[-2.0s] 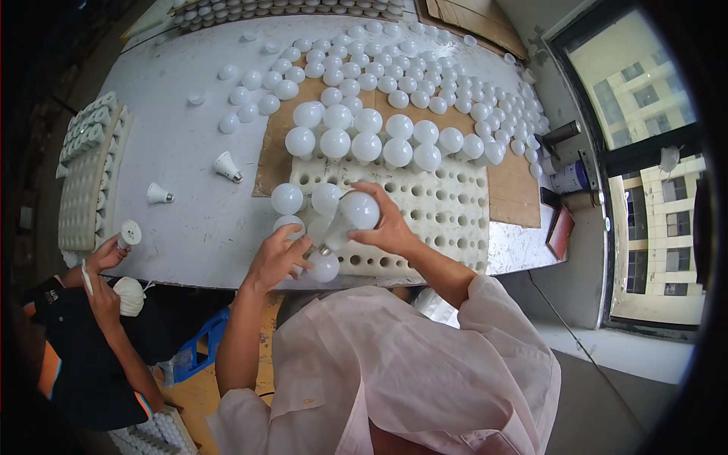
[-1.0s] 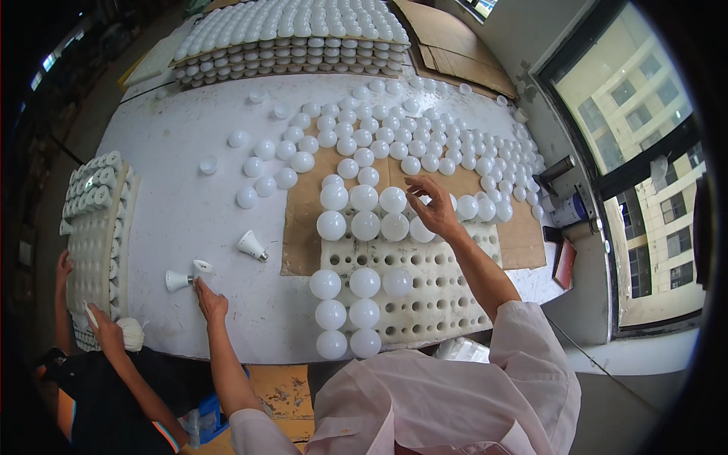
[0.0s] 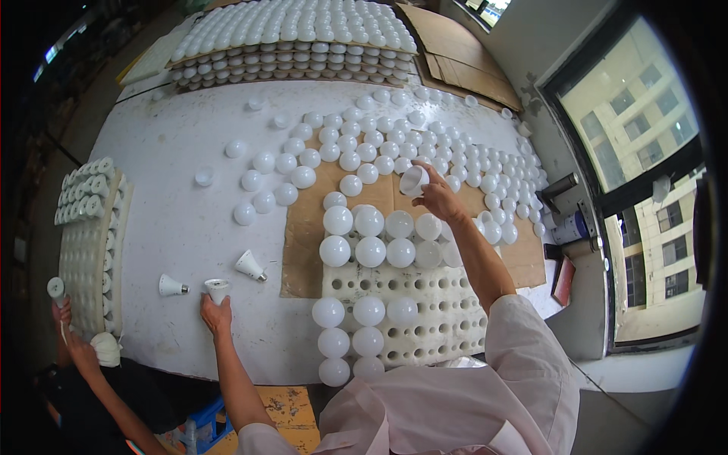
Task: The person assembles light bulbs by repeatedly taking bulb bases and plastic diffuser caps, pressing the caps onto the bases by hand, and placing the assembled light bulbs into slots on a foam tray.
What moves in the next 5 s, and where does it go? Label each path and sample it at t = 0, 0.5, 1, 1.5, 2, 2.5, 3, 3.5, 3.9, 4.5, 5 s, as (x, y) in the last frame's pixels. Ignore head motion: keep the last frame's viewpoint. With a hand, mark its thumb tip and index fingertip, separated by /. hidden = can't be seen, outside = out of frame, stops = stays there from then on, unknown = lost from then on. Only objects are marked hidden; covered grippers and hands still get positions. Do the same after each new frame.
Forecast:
white foam tray with holes: (409, 298) (409, 298) (409, 298) (409, 298) (409, 298) (409, 298) (409, 295) (407, 290) (398, 265) (396, 272) (396, 272)
white bulb base: (216, 291) (321, 332) (362, 337) (359, 355) (365, 369) (396, 307) hidden hidden hidden hidden hidden
white diffuser cap: (414, 181) (405, 293) (402, 316) (384, 352) (391, 369) (428, 305) (369, 304) stops
white diffuser cap: hidden hidden hidden hidden hidden hidden hidden hidden (491, 221) (488, 234) (486, 244)
left hand: (224, 298)/(210, 292) (347, 358)/(349, 330) (384, 364)/(385, 343) (383, 377)/(373, 361) (388, 386)/(378, 368) (336, 350)/(327, 335) (300, 341)/(302, 338) (306, 340)/(310, 339) (273, 320)/(279, 316) (246, 302)/(233, 294) (254, 267)/(233, 272)
right hand: (423, 189)/(413, 164) (419, 319)/(394, 269) (425, 332)/(390, 300) (392, 375)/(365, 341) (386, 390)/(374, 374) (410, 334)/(415, 303) (431, 326)/(437, 306) (490, 290)/(489, 289) (469, 272)/(468, 270) (480, 226)/(484, 211) (482, 247)/(493, 237)

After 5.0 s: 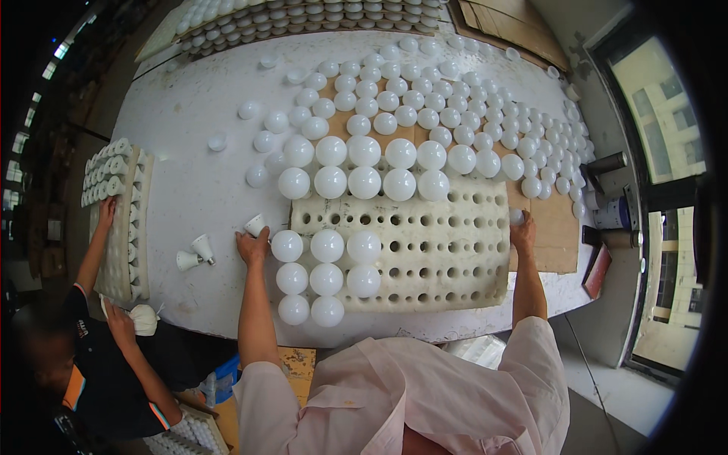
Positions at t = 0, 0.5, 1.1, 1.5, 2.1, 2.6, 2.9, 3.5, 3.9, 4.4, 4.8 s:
white bulb base: (255, 226) (266, 309) (384, 345) (376, 349) (374, 354) (370, 362) (372, 367) (368, 354) hidden hidden hidden
white diffuser cap: (516, 216) (500, 254) (422, 330) (411, 336) (399, 350) (390, 363) (392, 367) (386, 339) (371, 312) (364, 311) (365, 307)
left hand: (268, 229)/(249, 233) (274, 318)/(272, 285) (386, 358)/(393, 337) (375, 361)/(387, 343) (379, 362)/(380, 346) (381, 363)/(379, 351) (384, 367)/(381, 356) (368, 335)/(382, 340) (310, 324)/(311, 316) (220, 282)/(210, 266) (226, 280)/(216, 273)
right hand: (513, 219)/(526, 208) (493, 270)/(496, 226) (420, 344)/(410, 288) (410, 350)/(398, 298) (394, 362)/(380, 320) (377, 365)/(363, 345) (380, 368)/(375, 359) (383, 357)/(377, 324) (375, 321)/(364, 299) (371, 322)/(359, 302) (401, 308)/(398, 284)

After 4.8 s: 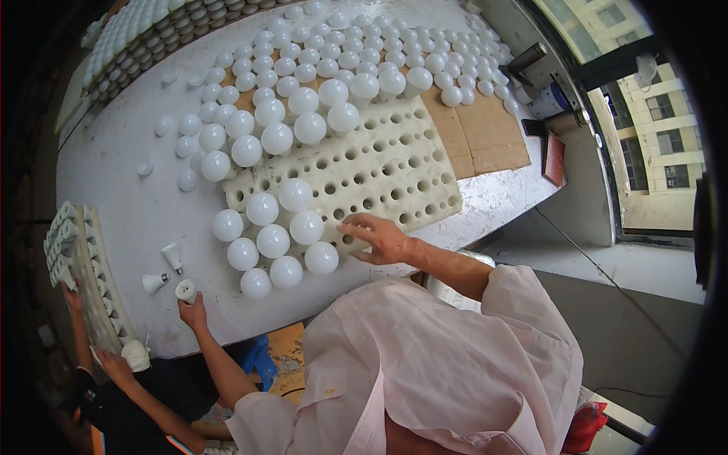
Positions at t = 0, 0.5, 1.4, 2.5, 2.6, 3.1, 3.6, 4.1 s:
white bulb base: (187, 292) (232, 329) (342, 269) (330, 315) (330, 315) (334, 319) (338, 332) (334, 305)
white diffuser cap: hidden (457, 96) (436, 151) (361, 251) (360, 252) (356, 279) (359, 298) (350, 270)
left hand: (196, 296)/(185, 294) (222, 334)/(216, 316) (334, 299)/(320, 272) (344, 314)/(346, 286) (344, 314)/(347, 287) (352, 313)/(347, 294) (359, 322)/(349, 295) (344, 302)/(335, 287)
right hand: (359, 248)/(343, 224) (445, 108)/(457, 89) (443, 155)/(448, 134) (379, 276)/(339, 237) (377, 278)/(338, 239) (366, 309)/(329, 270) (357, 321)/(330, 304) (351, 294)/(335, 259)

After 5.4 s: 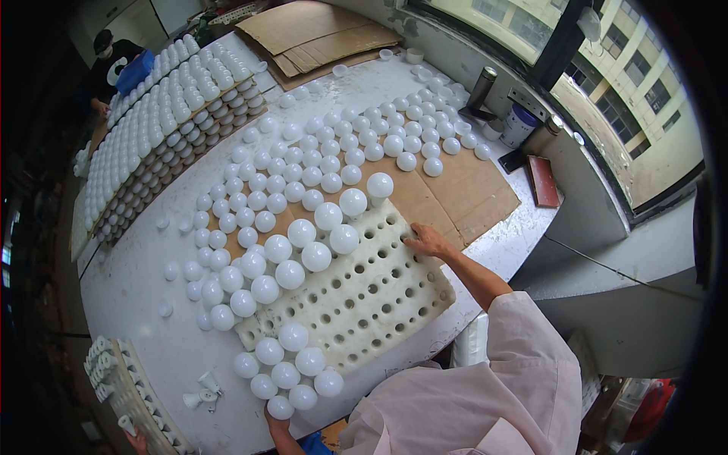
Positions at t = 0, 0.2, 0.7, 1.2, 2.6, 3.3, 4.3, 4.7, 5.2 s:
white bulb base: (208, 396) (208, 396) (208, 396) (208, 396) (208, 396) (216, 396) (295, 442) (337, 429) (333, 429)
white diffuser cap: hidden hidden hidden hidden hidden hidden (411, 325) (371, 354) (366, 361)
left hand: (258, 383)/(268, 376) (253, 366)/(263, 359) (242, 344)/(250, 341) (250, 342)/(258, 340) (276, 429)/(281, 422) (229, 408)/(210, 399) (298, 440)/(293, 404) (346, 421)/(356, 395) (341, 421)/(351, 397)
right hand: (406, 243)/(412, 236) (410, 217)/(411, 207) (369, 131)/(370, 110) (408, 125)/(410, 105) (451, 178)/(456, 160) (474, 295)/(468, 295) (417, 362)/(393, 325) (375, 392)/(348, 358) (370, 399)/(340, 366)

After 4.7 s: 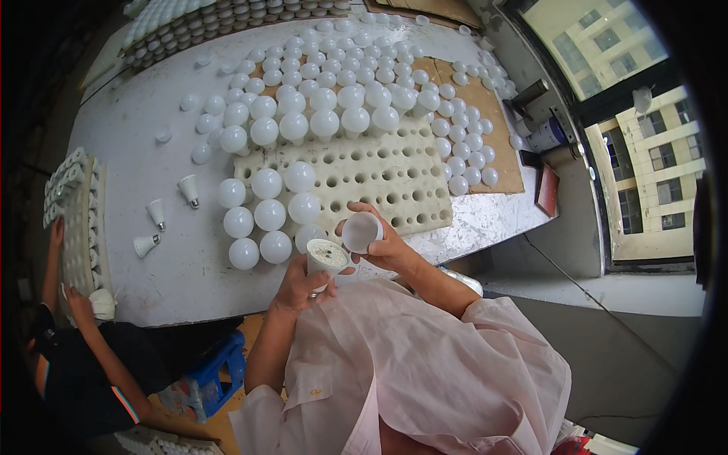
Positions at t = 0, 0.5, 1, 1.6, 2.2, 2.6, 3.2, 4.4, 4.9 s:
white bulb base: (325, 260) (318, 264) (313, 265) (311, 265) (311, 270) (310, 278) (316, 279) hidden hidden
white diffuser cap: (362, 232) (353, 238) (348, 242) (347, 243) (343, 254) (335, 273) (341, 277) (411, 118) (411, 118)
left hand: (325, 274)/(340, 257) (317, 275)/(332, 261) (315, 276)/(330, 266) (314, 280)/(326, 266) (319, 288)/(326, 273) (327, 294)/(328, 282) (336, 290)/(334, 280) (262, 279)/(267, 267) (183, 269)/(173, 267)
right hand: (371, 247)/(351, 209) (363, 253)/(340, 216) (348, 269)/(332, 225) (345, 275)/(334, 225) (342, 286)/(325, 238) (334, 296)/(312, 255) (333, 291)/(318, 269) (431, 141)/(439, 123) (453, 187)/(466, 175)

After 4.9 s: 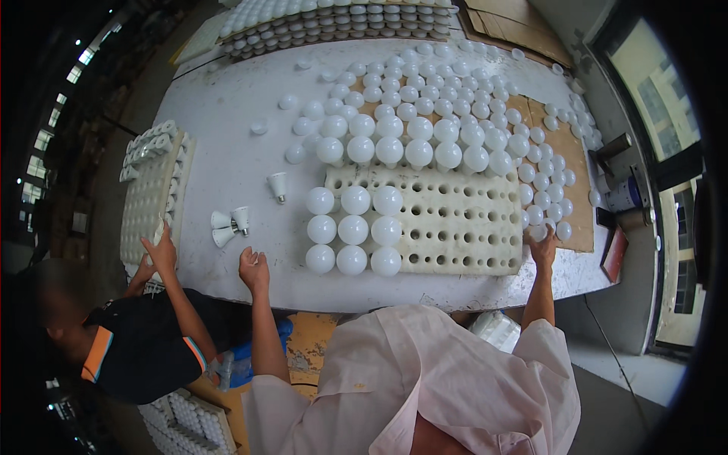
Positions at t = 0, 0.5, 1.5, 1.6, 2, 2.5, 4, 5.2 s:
white bulb base: (241, 218) (250, 215) (379, 266) (385, 269) (389, 273) (386, 281) (391, 282) hidden
white diffuser cap: (537, 232) (528, 244) (428, 246) (425, 249) (421, 254) (412, 276) (406, 261) (526, 172)
left hand: (257, 254)/(247, 249) (262, 221)/(247, 221) (380, 282)/(389, 266) (389, 285)/(399, 271) (396, 289)/(407, 275) (395, 297)/(397, 283) (401, 253)/(421, 270) (283, 246)/(284, 242)
right hand: (529, 235)/(544, 225) (525, 253)/(532, 233) (443, 254)/(421, 224) (440, 258)/(419, 227) (445, 263)/(419, 233) (413, 301)/(403, 253) (405, 283)/(410, 231) (524, 230)/(523, 212)

